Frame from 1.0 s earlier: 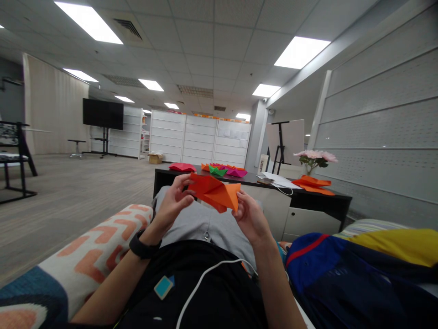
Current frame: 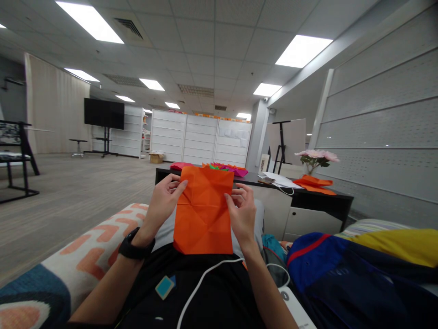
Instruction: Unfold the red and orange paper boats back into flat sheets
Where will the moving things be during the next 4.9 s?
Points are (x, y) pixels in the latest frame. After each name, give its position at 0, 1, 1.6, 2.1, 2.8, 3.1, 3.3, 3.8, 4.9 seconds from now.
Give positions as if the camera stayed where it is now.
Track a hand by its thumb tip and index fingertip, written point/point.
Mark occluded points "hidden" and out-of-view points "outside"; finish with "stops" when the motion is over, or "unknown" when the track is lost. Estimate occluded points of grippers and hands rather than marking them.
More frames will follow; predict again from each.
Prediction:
orange folded paper: (204, 210) (210, 204) (216, 213) (210, 213) (216, 206) (214, 204) (215, 203) (218, 197) (229, 202)
left hand: (191, 182)/(185, 183) (187, 179)/(181, 181) (177, 174)/(171, 175) (172, 173)/(165, 173) (176, 176)/(172, 173) (172, 175)/(168, 172) (171, 174)/(167, 171) (167, 174)/(163, 171) (191, 201)/(191, 194)

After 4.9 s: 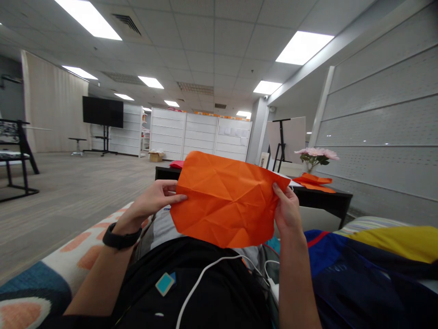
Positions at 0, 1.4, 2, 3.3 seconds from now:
left hand: (190, 198)/(190, 191) (193, 198)/(197, 188) (193, 197)/(196, 187) (193, 197)/(197, 184)

